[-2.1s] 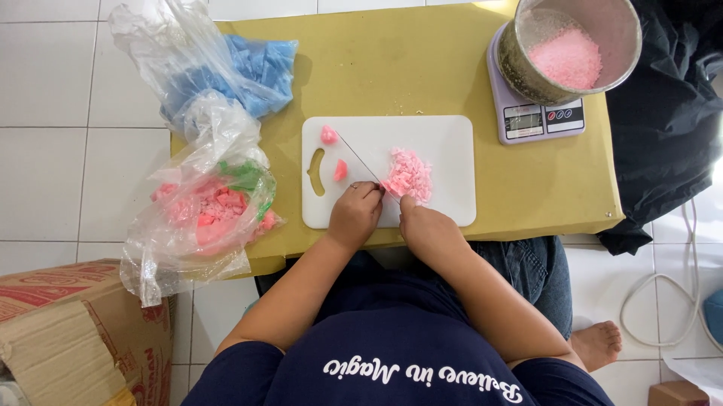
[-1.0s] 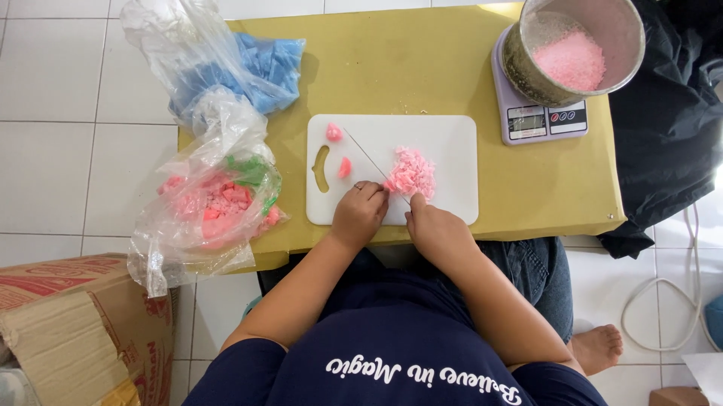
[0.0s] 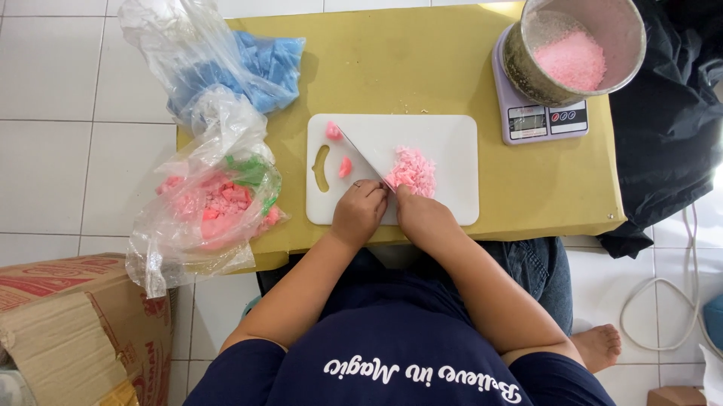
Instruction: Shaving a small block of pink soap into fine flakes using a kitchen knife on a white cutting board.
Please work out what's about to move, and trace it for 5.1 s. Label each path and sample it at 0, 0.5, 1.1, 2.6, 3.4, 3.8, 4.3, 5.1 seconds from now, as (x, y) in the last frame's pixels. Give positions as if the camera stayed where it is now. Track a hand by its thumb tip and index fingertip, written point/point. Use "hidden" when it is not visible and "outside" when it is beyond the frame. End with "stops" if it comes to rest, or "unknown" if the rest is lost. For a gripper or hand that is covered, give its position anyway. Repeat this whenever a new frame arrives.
kitchen knife: (369, 162) (374, 172) (370, 165) (370, 163) (374, 171) (370, 165) (382, 174) (384, 169)

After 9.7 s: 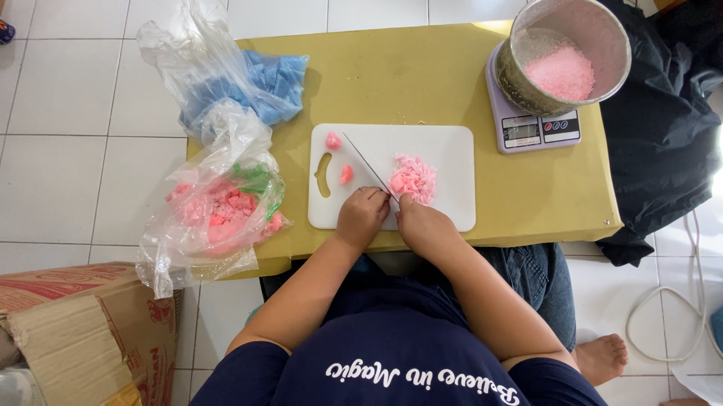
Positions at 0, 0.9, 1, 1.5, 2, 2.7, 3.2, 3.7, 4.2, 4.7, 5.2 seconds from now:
kitchen knife: (373, 171) (379, 178) (376, 175) (381, 178) (380, 177) (387, 177) (377, 175) (413, 176) (411, 193) (405, 185) (386, 184)
oblong pink soap chunk: (346, 175) (346, 175) (346, 175) (346, 175) (346, 175) (346, 175) (346, 175) (346, 175) (346, 175) (370, 184) (387, 196)
left hand: (388, 199)/(385, 202) (385, 198)/(384, 201) (386, 198)/(385, 201) (386, 198)/(384, 199) (386, 197)/(385, 200) (384, 197)/(385, 198) (386, 197)/(385, 197) (373, 191)/(380, 183) (334, 176)/(335, 164) (374, 188)/(370, 180) (385, 202)/(386, 200)
right hand: (401, 215)/(407, 216) (406, 224)/(415, 223) (403, 219)/(412, 219) (410, 221)/(417, 220) (405, 221)/(414, 222) (412, 224)/(421, 224) (404, 220)/(411, 218) (438, 223)/(441, 210) (452, 217)/(450, 207) (439, 223)/(437, 207) (423, 232)/(420, 214)

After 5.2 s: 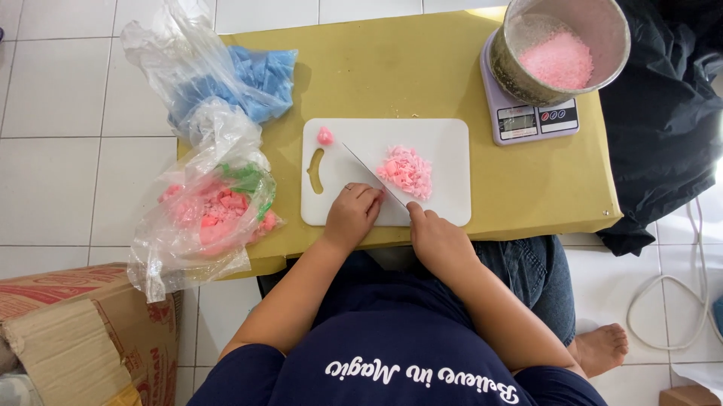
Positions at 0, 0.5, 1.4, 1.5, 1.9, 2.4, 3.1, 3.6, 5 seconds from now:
kitchen knife: (378, 179) (372, 180) (377, 185) (373, 182) (367, 170) (379, 189) (378, 181) (370, 178) (363, 171)
right hand: (417, 227)/(414, 209) (415, 232)/(412, 215) (417, 232)/(417, 221) (417, 232)/(415, 219) (407, 217)/(405, 208) (422, 238)/(422, 229) (420, 229)/(418, 223) (416, 228)/(414, 223) (407, 215)/(405, 212)

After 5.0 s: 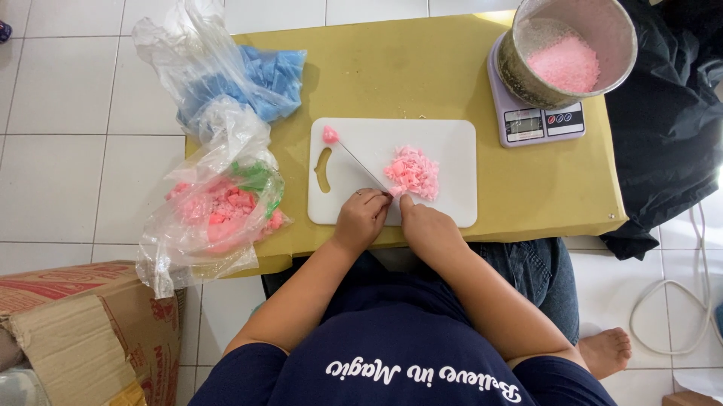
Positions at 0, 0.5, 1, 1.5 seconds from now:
kitchen knife: (369, 171) (377, 178) (384, 191) (372, 175)
right hand: (413, 216)/(411, 213) (423, 228)/(421, 222) (424, 238)/(427, 233) (421, 224)/(414, 220)

